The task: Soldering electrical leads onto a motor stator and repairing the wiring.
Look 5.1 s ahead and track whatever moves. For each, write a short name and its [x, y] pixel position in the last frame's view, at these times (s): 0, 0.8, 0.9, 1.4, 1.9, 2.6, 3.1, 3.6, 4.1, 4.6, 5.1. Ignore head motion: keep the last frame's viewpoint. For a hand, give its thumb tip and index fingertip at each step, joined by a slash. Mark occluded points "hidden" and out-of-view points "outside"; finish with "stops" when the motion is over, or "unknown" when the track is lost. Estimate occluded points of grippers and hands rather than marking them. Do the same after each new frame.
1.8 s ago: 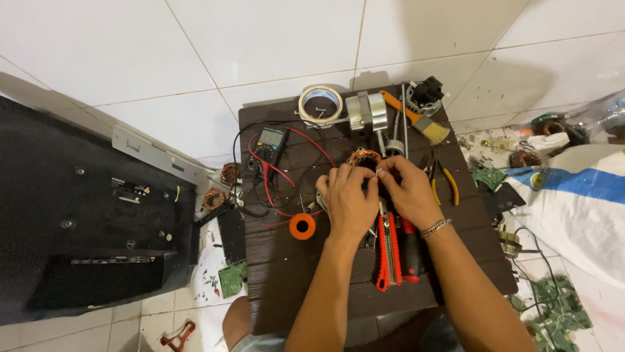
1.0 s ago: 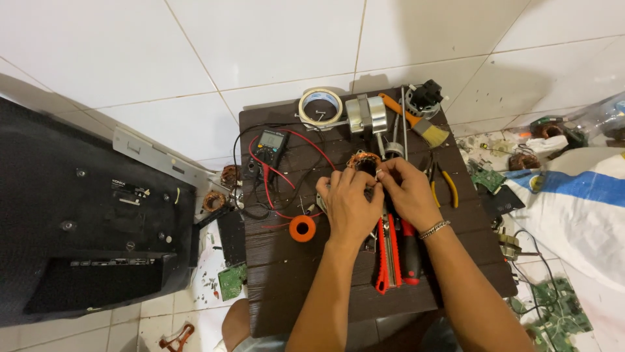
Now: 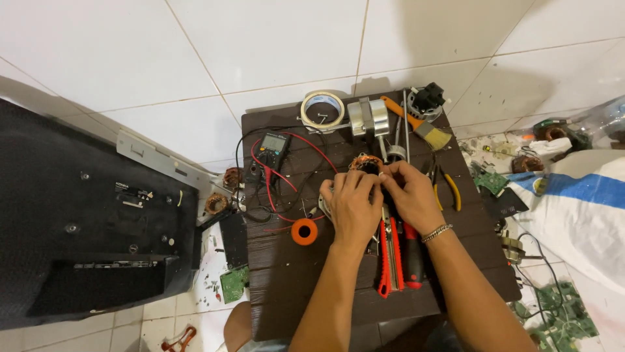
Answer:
left hand: [374, 183]/[377, 185] [378, 180]/[376, 180] [380, 182]/[377, 182] [375, 182]/[376, 183] [378, 179]/[376, 180] [378, 181]/[375, 186] [381, 190]/[376, 187] [379, 195]/[366, 172] [330, 236]/[309, 221] [316, 228]/[300, 217] [305, 233]/[305, 227]
right hand: [383, 176]/[383, 174] [386, 174]/[382, 173] [386, 174]/[382, 173] [384, 176]/[378, 169] [384, 179]/[383, 174] [385, 181]/[378, 175] [387, 179]/[378, 176] [388, 181]/[375, 175] [381, 182]/[376, 181] [388, 182]/[384, 156] [378, 239]/[370, 229]

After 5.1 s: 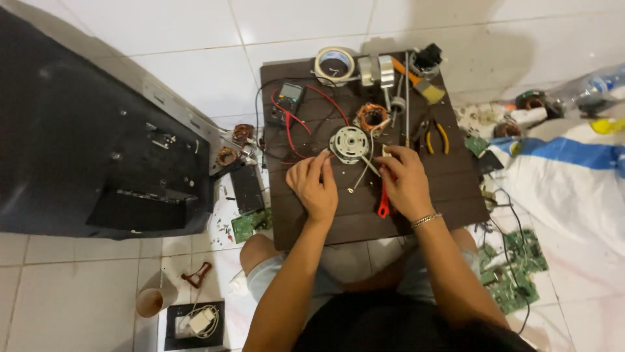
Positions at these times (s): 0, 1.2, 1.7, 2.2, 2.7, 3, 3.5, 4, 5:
thin red lead wire: hidden [290, 140] [339, 109] [342, 135] [273, 118] [314, 128] [409, 145] [373, 166] [375, 187]
left hand: [327, 160]/[327, 155] [297, 138]/[295, 141] [347, 107]/[354, 112] [333, 114]/[342, 121] [250, 114]/[264, 115] [327, 134]/[339, 139] [381, 173]/[387, 184] [348, 139]/[356, 144] [388, 152]/[397, 153]
right hand: [385, 168]/[379, 159] [430, 176]/[427, 165] [431, 161]/[435, 133] [358, 157]/[360, 168] [364, 122]/[360, 140] [376, 106]/[355, 104] [457, 107]/[450, 113] [409, 191]/[408, 200] [445, 133]/[450, 128]

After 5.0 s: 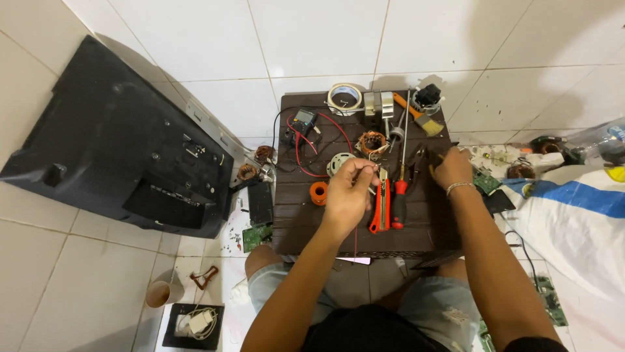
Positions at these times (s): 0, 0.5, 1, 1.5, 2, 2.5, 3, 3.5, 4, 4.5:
thin red lead wire: [359, 200] [372, 205] [401, 162] [402, 162] [393, 168] [397, 162] [395, 167] [339, 191] [359, 184] [373, 185]
yellow-handled cutting pliers: [436, 159] [410, 172] [419, 181] [423, 180] [427, 175] [418, 180] [414, 183] [567, 122] [423, 168] hidden
left hand: [367, 168]/[376, 170] [391, 162]/[394, 160] [401, 158]/[404, 156] [404, 161]/[406, 160] [390, 165]/[396, 167] [396, 165]/[396, 166] [394, 169]/[395, 170] [337, 197]/[337, 200] [364, 185]/[366, 181] [376, 182]/[377, 182]
right hand: [442, 165]/[447, 160] [432, 167]/[425, 176] [415, 184]/[411, 177] [417, 181]/[420, 190] [421, 177]/[424, 187] [412, 185]/[411, 188] [408, 184]/[418, 199] [569, 122]/[556, 148] [416, 172]/[427, 168] [388, 182]/[383, 174]

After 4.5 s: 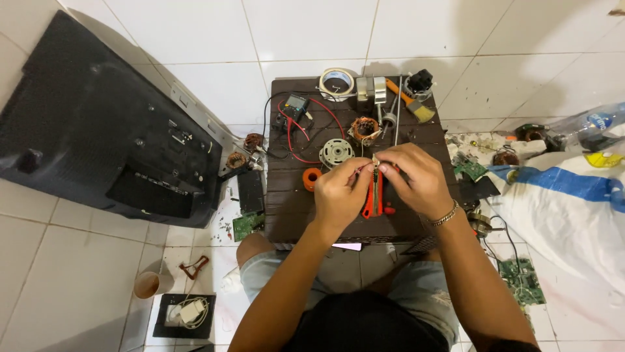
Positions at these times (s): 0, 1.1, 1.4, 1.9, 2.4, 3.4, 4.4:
thin red lead wire: [366, 167] [368, 178] [368, 179] [326, 166] [347, 151] [302, 158] [309, 156]
left hand: [370, 164]/[371, 164] [364, 180]/[366, 181] [363, 182]/[365, 179] [326, 168]/[322, 165] [351, 154]/[347, 146] [362, 134]/[365, 130] [370, 142]/[372, 134]
right hand: [381, 164]/[376, 157] [375, 177]/[374, 176] [374, 179]/[374, 179] [398, 154]/[397, 151] [382, 143]/[384, 131] [389, 132]/[388, 128] [386, 133]/[386, 131]

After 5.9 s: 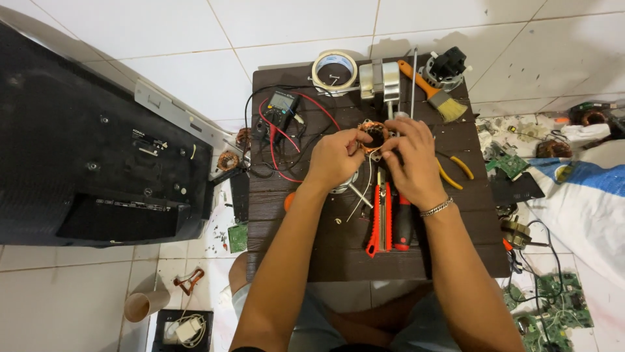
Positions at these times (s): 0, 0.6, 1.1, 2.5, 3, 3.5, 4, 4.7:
copper-wound motor stator: [373, 138] [372, 137] [373, 136] [375, 138] [376, 138] [375, 138] [374, 140] [371, 159]
left hand: [361, 154]/[367, 144] [378, 159]/[371, 143] [377, 152]/[376, 147] [381, 156]/[377, 149] [378, 151]/[375, 149] [370, 146]/[364, 145] [353, 125]/[354, 127] [315, 150]/[331, 151]
right hand: [382, 152]/[384, 149] [386, 151]/[379, 146] [387, 151]/[384, 146] [388, 149]/[388, 145] [388, 150]/[389, 146] [388, 149]/[387, 146] [393, 149]/[389, 138] [458, 150]/[448, 147]

